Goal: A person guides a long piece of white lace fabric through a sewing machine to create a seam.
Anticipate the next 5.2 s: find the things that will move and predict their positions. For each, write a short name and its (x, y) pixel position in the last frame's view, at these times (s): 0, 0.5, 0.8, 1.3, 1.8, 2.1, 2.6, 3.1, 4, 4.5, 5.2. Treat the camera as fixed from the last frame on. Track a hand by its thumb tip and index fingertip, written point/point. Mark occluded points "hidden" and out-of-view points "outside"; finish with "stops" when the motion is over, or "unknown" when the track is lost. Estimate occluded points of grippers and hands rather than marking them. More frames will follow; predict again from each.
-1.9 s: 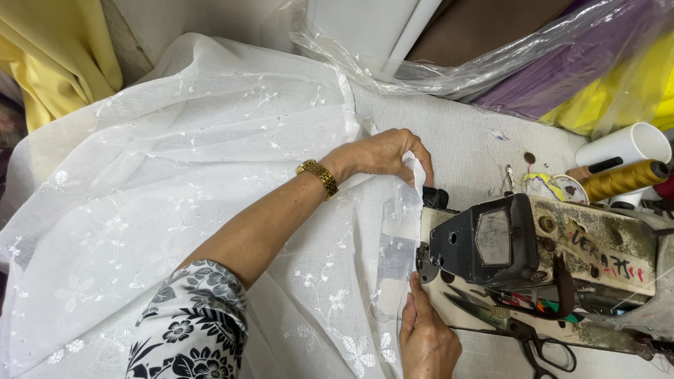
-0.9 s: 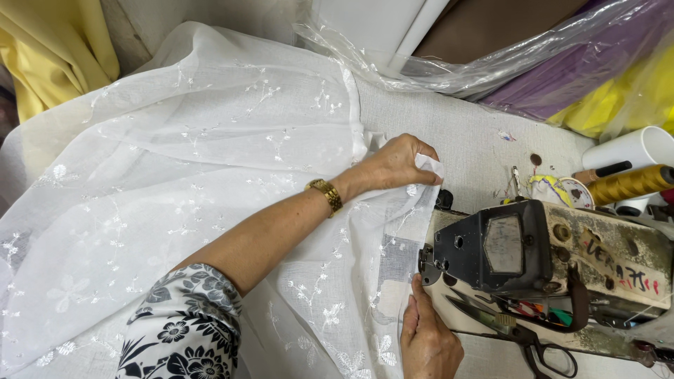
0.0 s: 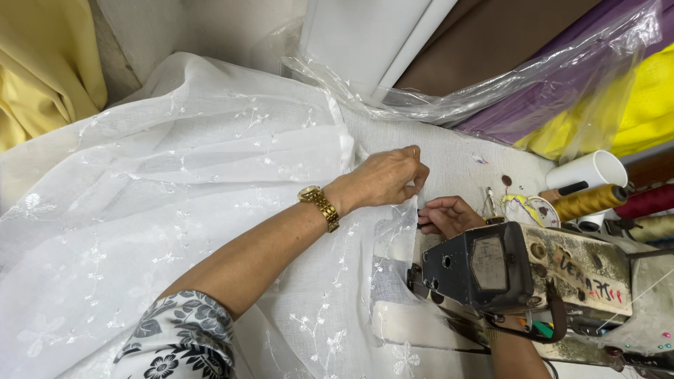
white embroidered lace fabric: (200, 211) (204, 213) (207, 219) (193, 226) (192, 248) (203, 269) (226, 261) (250, 262) (239, 265) (235, 266) (235, 272)
left hand: (414, 192)/(416, 190) (411, 195)/(413, 194) (416, 193)/(418, 195) (410, 190)/(419, 189) (429, 253)/(416, 210) (341, 370)/(357, 310) (400, 325)/(438, 315) (402, 330)/(436, 332) (397, 340)/(420, 340) (408, 336)/(434, 337) outside
right hand: (433, 211)/(430, 204) (420, 203)/(421, 202) (420, 213)/(420, 216) (409, 256)/(414, 255) (452, 309)/(452, 294) (409, 333)/(422, 326) outside/(446, 354) outside outside/(451, 368) outside outside

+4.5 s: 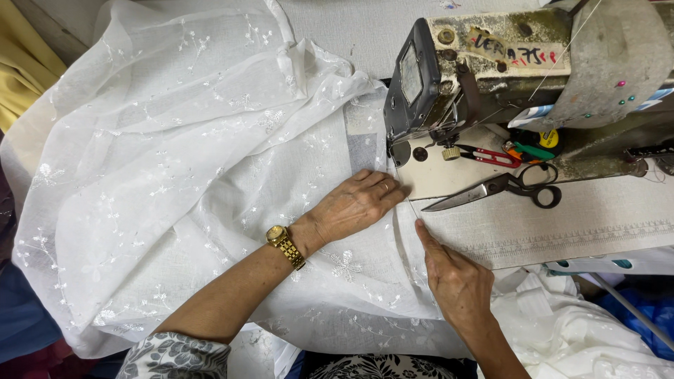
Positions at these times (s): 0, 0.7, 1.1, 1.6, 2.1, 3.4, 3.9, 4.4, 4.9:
left hand: (385, 192)/(408, 184) (386, 261)/(407, 224) (381, 247)/(402, 217) (381, 221)/(399, 195) (378, 195)/(395, 170) (232, 167)/(238, 139) (392, 199)/(423, 181) (386, 214)/(411, 202) (385, 218)/(405, 206)
right hand: (432, 245)/(420, 225) (404, 258)/(404, 234) (406, 255)/(401, 229) (407, 230)/(400, 206) (405, 206)/(397, 183) (377, 211)/(409, 172) (403, 270)/(419, 234) (416, 293)/(421, 258) (413, 293)/(413, 266)

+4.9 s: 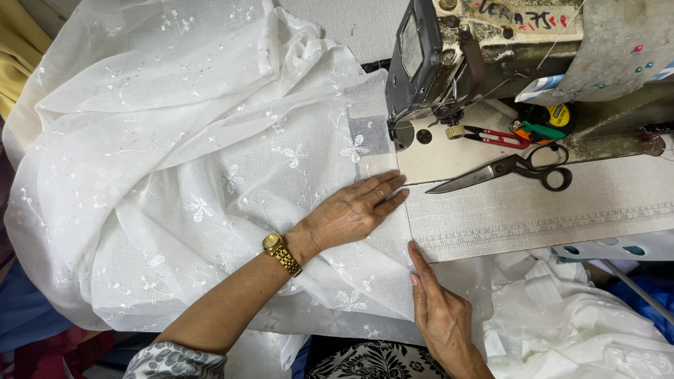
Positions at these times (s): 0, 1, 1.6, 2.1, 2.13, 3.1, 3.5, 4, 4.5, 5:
white embroidered lace fabric: (205, 160) (181, 174) (195, 157) (204, 139) (205, 139) (203, 138) (208, 147) (182, 165) (186, 180) (210, 172)
left hand: (385, 202)/(406, 190) (385, 98)/(379, 99) (363, 107)/(378, 83) (367, 76)/(378, 66) (368, 73)/(377, 64) (359, 23)/(368, 16) (350, 7)/(361, 3) (327, 205)/(278, 160) (242, 233)/(254, 181) (401, 179)/(422, 170)
right hand: (415, 278)/(414, 251) (426, 286)/(404, 262) (424, 264)/(422, 263) (407, 244)/(405, 246) (405, 242)/(405, 245) (395, 185)/(390, 188) (423, 185)/(389, 173) (404, 162)/(388, 155) (421, 199)/(421, 175) (450, 269)/(454, 238)

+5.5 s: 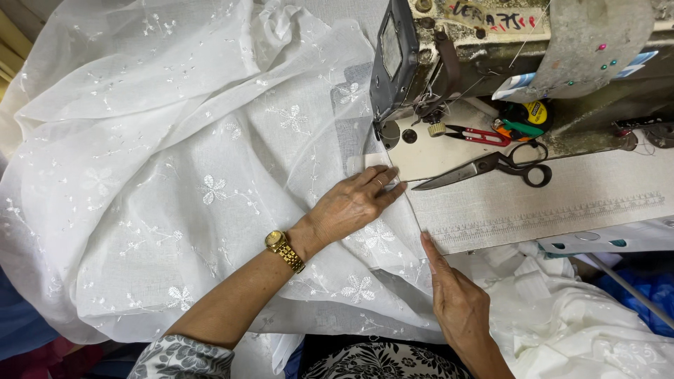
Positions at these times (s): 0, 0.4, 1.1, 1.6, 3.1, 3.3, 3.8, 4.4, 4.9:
white embroidered lace fabric: (205, 163) (201, 160) (178, 163) (184, 156) (196, 184) (212, 199) (192, 234) (186, 179) (191, 171)
left hand: (378, 194)/(402, 183) (389, 187)/(402, 177) (368, 101)/(361, 95) (364, 76)/(360, 71) (344, 242)/(339, 266) (338, 330)/(325, 321) (26, 333)/(16, 329) (374, 184)/(397, 172) (379, 188)/(403, 181)
right hand: (437, 269)/(428, 243) (451, 274)/(425, 245) (392, 260)/(390, 258) (394, 229)/(393, 234) (399, 166)/(386, 168) (396, 164)/(389, 163) (395, 231)/(413, 184) (402, 266)/(416, 231) (406, 271)/(408, 242)

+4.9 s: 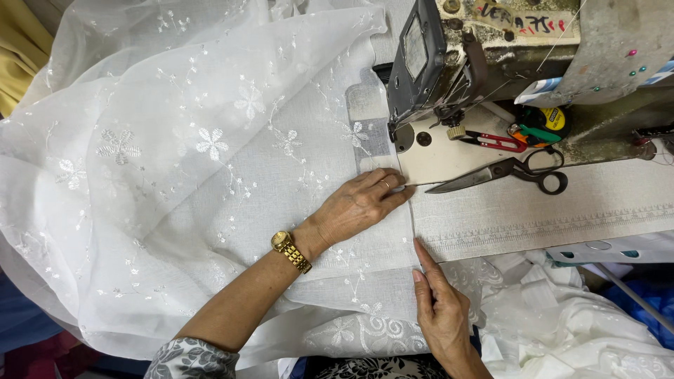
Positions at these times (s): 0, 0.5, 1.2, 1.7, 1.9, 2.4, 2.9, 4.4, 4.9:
white embroidered lace fabric: (205, 168) (207, 165) (198, 149) (200, 150) (202, 151) (204, 157) (182, 185) (211, 175) (198, 164)
left hand: (391, 191)/(416, 184) (388, 192)/(402, 184) (377, 98)/(379, 87) (372, 67)/(373, 59) (368, 56)/(372, 47) (362, 27)/(364, 18) (338, 48)/(338, 30) (395, 204)/(411, 199) (400, 249)/(420, 216)
right hand: (416, 275)/(419, 246) (424, 279)/(415, 253) (410, 254)/(408, 243) (405, 220)/(403, 218) (402, 201)/(397, 204) (397, 176)/(387, 176) (398, 167)/(387, 168) (431, 271)/(426, 245) (427, 279)/(419, 249)

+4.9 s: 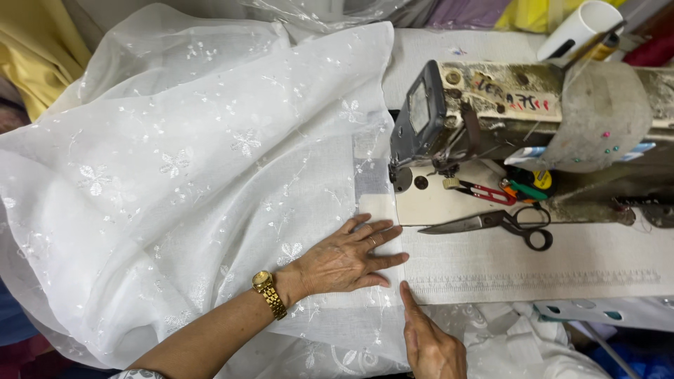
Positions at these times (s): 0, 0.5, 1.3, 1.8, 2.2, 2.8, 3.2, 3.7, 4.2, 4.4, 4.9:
white embroidered lace fabric: (205, 184) (200, 180) (200, 174) (198, 179) (198, 182) (229, 187) (228, 189) (203, 177) (203, 183) stops
left hand: (388, 287)/(410, 257) (387, 264)/(405, 238) (383, 218)/(398, 198) (378, 203)/(396, 185) (382, 187)/(379, 198) (393, 235)/(413, 231) (413, 278)/(424, 246) (390, 268)/(412, 246) (388, 242)/(410, 222) (388, 231)/(405, 213) (385, 207)/(399, 191)
right hand: (411, 320)/(406, 289) (415, 300)/(405, 269) (409, 254)/(401, 228) (404, 236)/(397, 210) (406, 248)/(419, 220) (429, 309)/(432, 277) (429, 309)/(429, 278) (411, 310)/(407, 275) (413, 284)/(406, 252) (413, 273)/(404, 242) (411, 248)/(402, 219)

